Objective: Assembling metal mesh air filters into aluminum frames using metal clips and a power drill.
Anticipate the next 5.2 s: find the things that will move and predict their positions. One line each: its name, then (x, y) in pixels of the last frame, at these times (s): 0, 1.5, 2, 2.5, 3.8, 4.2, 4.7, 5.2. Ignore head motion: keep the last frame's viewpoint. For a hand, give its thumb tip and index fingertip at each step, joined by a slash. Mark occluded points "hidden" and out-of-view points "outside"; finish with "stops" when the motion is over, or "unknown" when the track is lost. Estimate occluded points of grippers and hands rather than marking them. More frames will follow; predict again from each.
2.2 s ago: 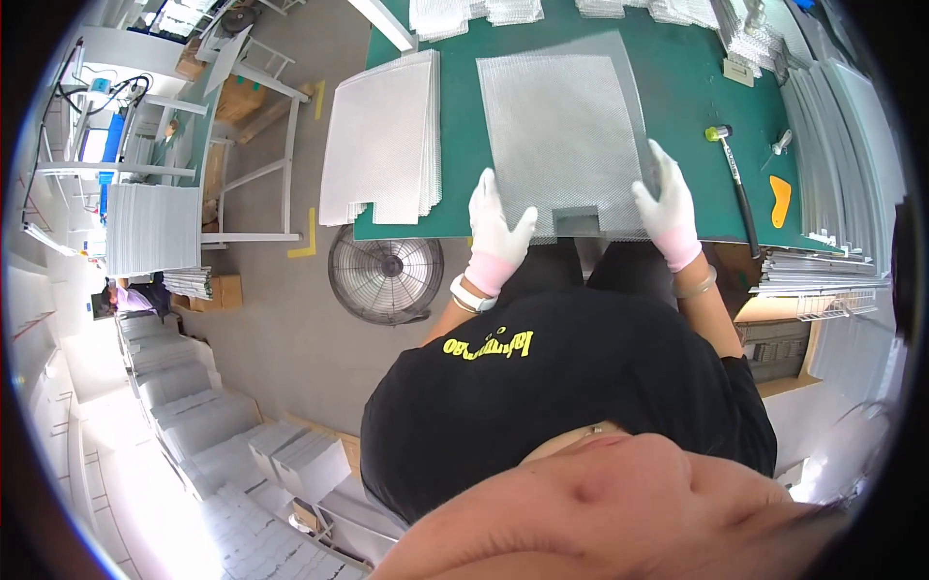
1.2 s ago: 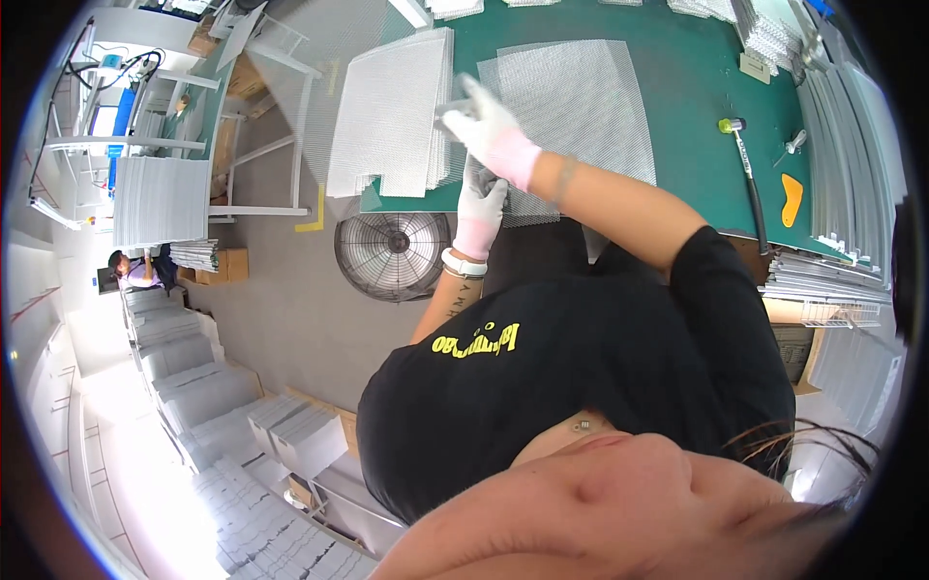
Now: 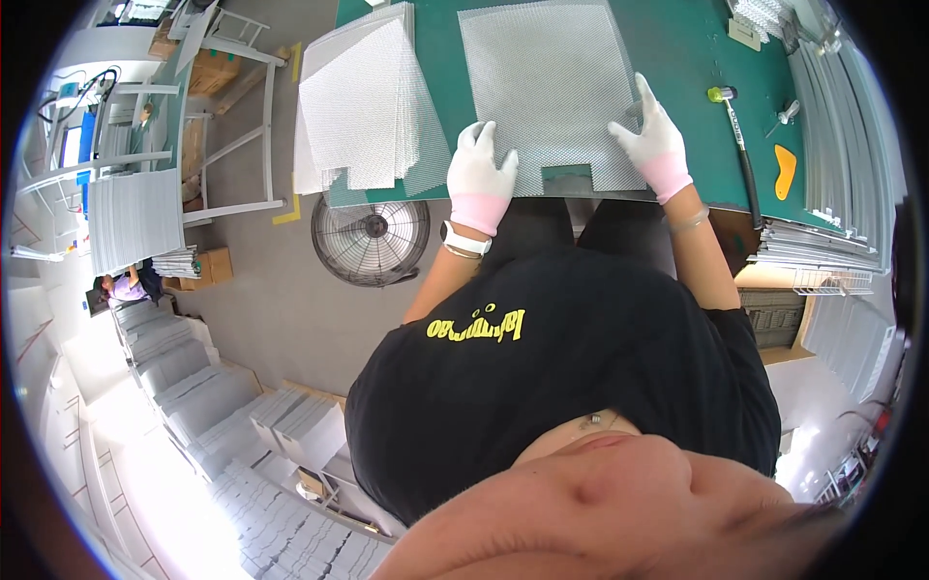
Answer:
notched metal mesh sheet: hidden outside outside outside (570, 86) stops
layered notched metal mesh: (552, 94) (576, 96) (576, 96) (576, 96) hidden hidden hidden hidden
left hand: (513, 152)/(490, 123) (544, 147)/(527, 116) outside outside (514, 152)/(474, 111) (519, 154)/(482, 111) (519, 153)/(482, 111) (537, 159)/(525, 130)
right hand: (613, 123)/(640, 73) outside outside outside (633, 163)/(644, 122) (628, 166)/(641, 126) (630, 164)/(641, 125) (435, 133)/(425, 96)

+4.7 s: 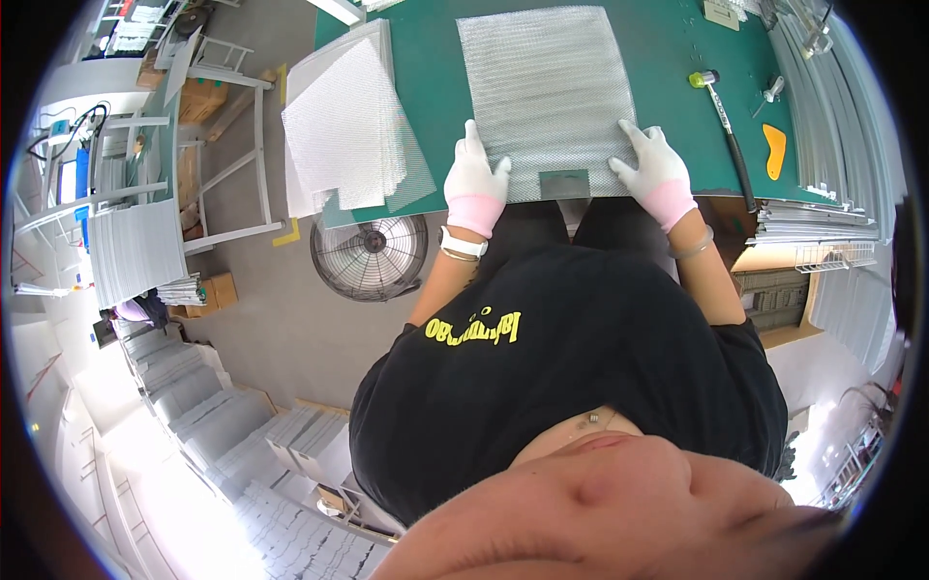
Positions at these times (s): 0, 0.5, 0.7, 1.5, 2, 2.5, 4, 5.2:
fine notched metal mesh sheet: (353, 129) (354, 132) (341, 129) (536, 100) (547, 96) (545, 97) (549, 96) hidden
coarse notched metal mesh sheet: hidden hidden hidden hidden hidden hidden outside (551, 90)
left hand: (506, 160)/(466, 121) (525, 164)/(511, 135) (525, 158)/(504, 126) (470, 159)/(433, 122) (509, 139)/(467, 98) (509, 144)/(480, 108) (498, 170)/(467, 123) (521, 150)/(483, 107)
right hand: (618, 161)/(625, 119) (421, 147)/(409, 111) (388, 138)/(374, 100) (632, 139)/(624, 95) (623, 137)/(627, 100) (617, 140)/(623, 107) unknown

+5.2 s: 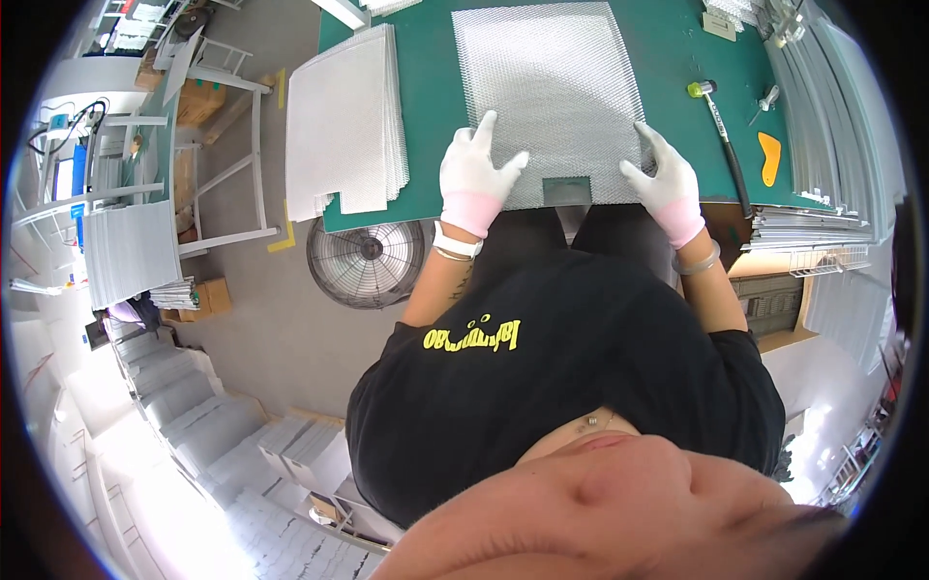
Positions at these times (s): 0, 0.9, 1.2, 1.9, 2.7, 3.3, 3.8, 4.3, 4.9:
coarse notched metal mesh sheet: (555, 99) (547, 103) (552, 110) (562, 130) (565, 131) (558, 129) (562, 121) (579, 156) (593, 127)
gray-green plastic latch: (718, 25) (718, 25) (713, 23) (737, 106) (584, 230) (575, 233) (596, 224) (639, 236) (610, 202)
left hand: (524, 157)/(487, 113) (526, 158)/(488, 116) (523, 166)/(508, 120) (551, 268)/(561, 258) (552, 220)/(558, 215) (558, 221)/(569, 226) (584, 233)/(590, 220) (630, 212)/(642, 175) (605, 173)/(627, 148)
right hand: (627, 162)/(639, 123) (627, 157)/(634, 127) (698, 24)/(719, 11) (735, 114)/(739, 106) (582, 232)/(572, 222) (608, 209)/(597, 215) (585, 223)/(566, 227) (644, 216)/(629, 211) (595, 230)/(594, 221)

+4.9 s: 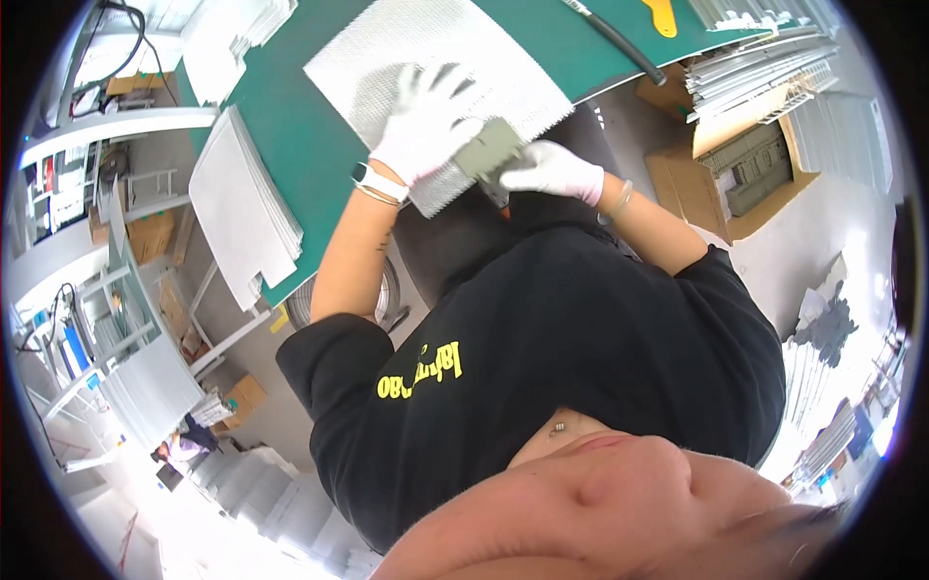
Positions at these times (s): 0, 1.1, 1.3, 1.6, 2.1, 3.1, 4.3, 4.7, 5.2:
coarse notched metal mesh sheet: (436, 87) (407, 62) (407, 62) (407, 62) (407, 62) (381, 58) (357, 72) (330, 92) (247, 152)
gray-green plastic latch: (488, 151) (450, 115) (450, 115) (450, 115) (450, 115) (404, 109) (397, 122) (388, 141) (370, 220)
foldable aluminum frame strip: hidden (743, 88) (640, 145) (482, 160) (611, 182) (564, 180) (562, 147) (549, 160) (539, 194)
left hand: (477, 123)/(486, 85) (572, 186)/(576, 169) (598, 148)/(600, 121) (245, 275)/(259, 217) (434, 221)/(466, 211) (472, 67)/(479, 53) (359, 185)/(347, 166) (333, 205)/(310, 175) (320, 309)/(291, 284)
right hand: (504, 183)/(506, 172) (668, 120)/(644, 104) (509, 222)/(463, 226) (691, 100)/(670, 87) outside (542, 134)/(523, 101) (460, 63)/(455, 61) (466, 77)/(454, 72) (452, 117)/(420, 106)

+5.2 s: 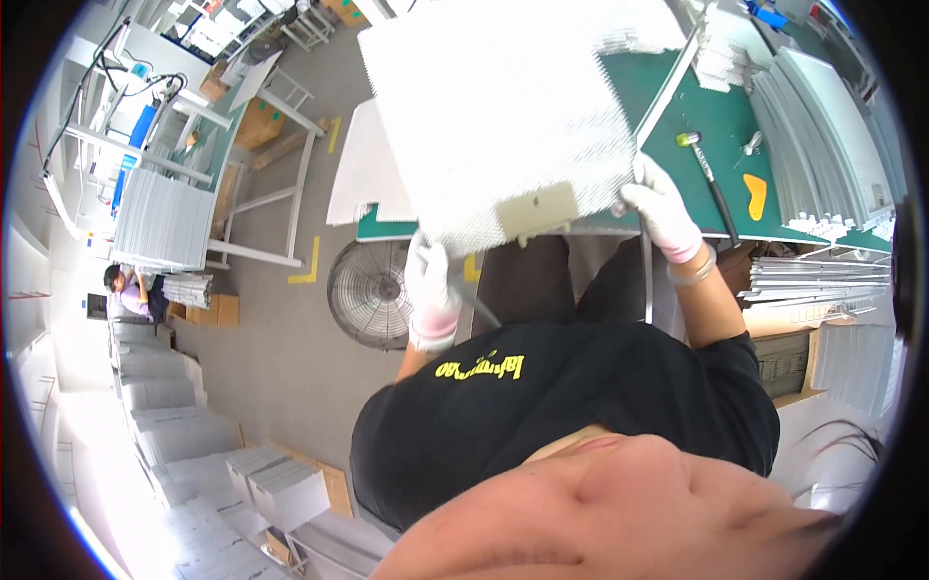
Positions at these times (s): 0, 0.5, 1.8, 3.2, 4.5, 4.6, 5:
coarse notched metal mesh sheet: (501, 109) (458, 95) (571, 5) (573, 51) (578, 98) (579, 98) (589, 135)
gray-green plastic latch: (537, 212) (497, 222) (581, 116) (582, 159) (573, 140) (574, 142) (577, 166)
foldable aluminum frame strip: (647, 261) (604, 249) (662, 163) (657, 174) (651, 120) (654, 122) (682, 142)
left hand: (440, 248)/(424, 219) (404, 250)/(400, 229) (504, 129)/(495, 110) (510, 154)/(498, 125) (474, 92)/(462, 69) (479, 96)/(471, 74) (519, 177)/(518, 158)
right hand: (625, 186)/(608, 170) (577, 191)/(560, 167) (670, 113)/(666, 99) (656, 146)/(654, 124) (701, 71)/(731, 18) (697, 79)/(748, 28) (715, 159)/(703, 150)

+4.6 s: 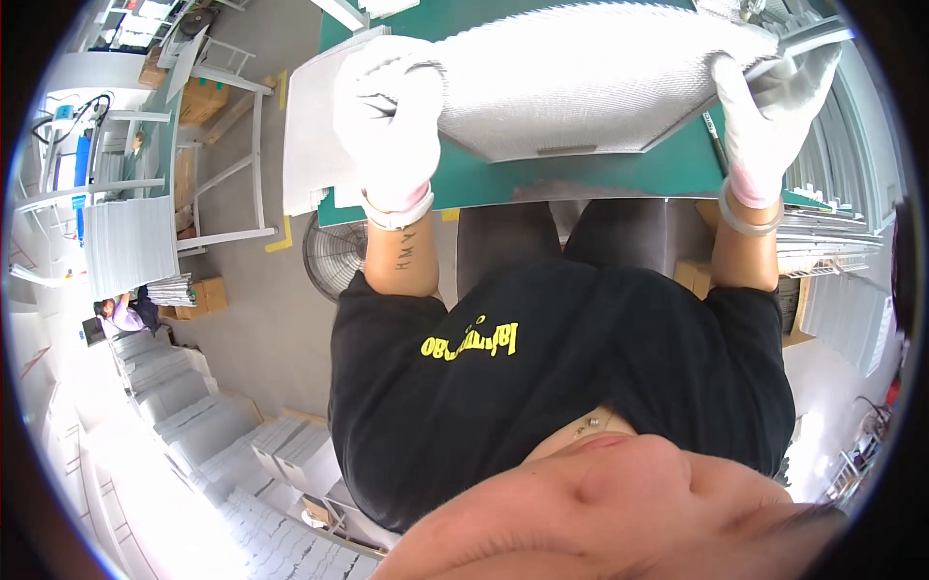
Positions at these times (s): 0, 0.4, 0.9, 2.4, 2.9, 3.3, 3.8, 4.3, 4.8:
coarse notched metal mesh sheet: (573, 80) (594, 158) (593, 262) (574, 66) (584, 63) (586, 72) (575, 76) (583, 84) (568, 89)
foldable aluminum frame strip: (679, 123) (712, 153) (686, 201) (681, 121) (681, 118) (687, 123) (675, 115) (687, 132) (690, 134)
left hand: (423, 75)/(407, 47) (491, 193)/(488, 172) (513, 198)/(532, 171) (524, 119)/(455, 79) (511, 142)/(466, 111) (478, 67)/(470, 38) (459, 57)/(449, 69) (468, 58)/(468, 42) (446, 30)/(399, 1)
right hand: (736, 59)/(813, 17) (744, 164)/(726, 139) (722, 299)/(715, 273) (730, 43)/(724, 36) (727, 34)/(721, 24) (744, 55)/(734, 41) (760, 60)/(772, 25) (747, 68)/(719, 26) (656, 62)/(594, 7)

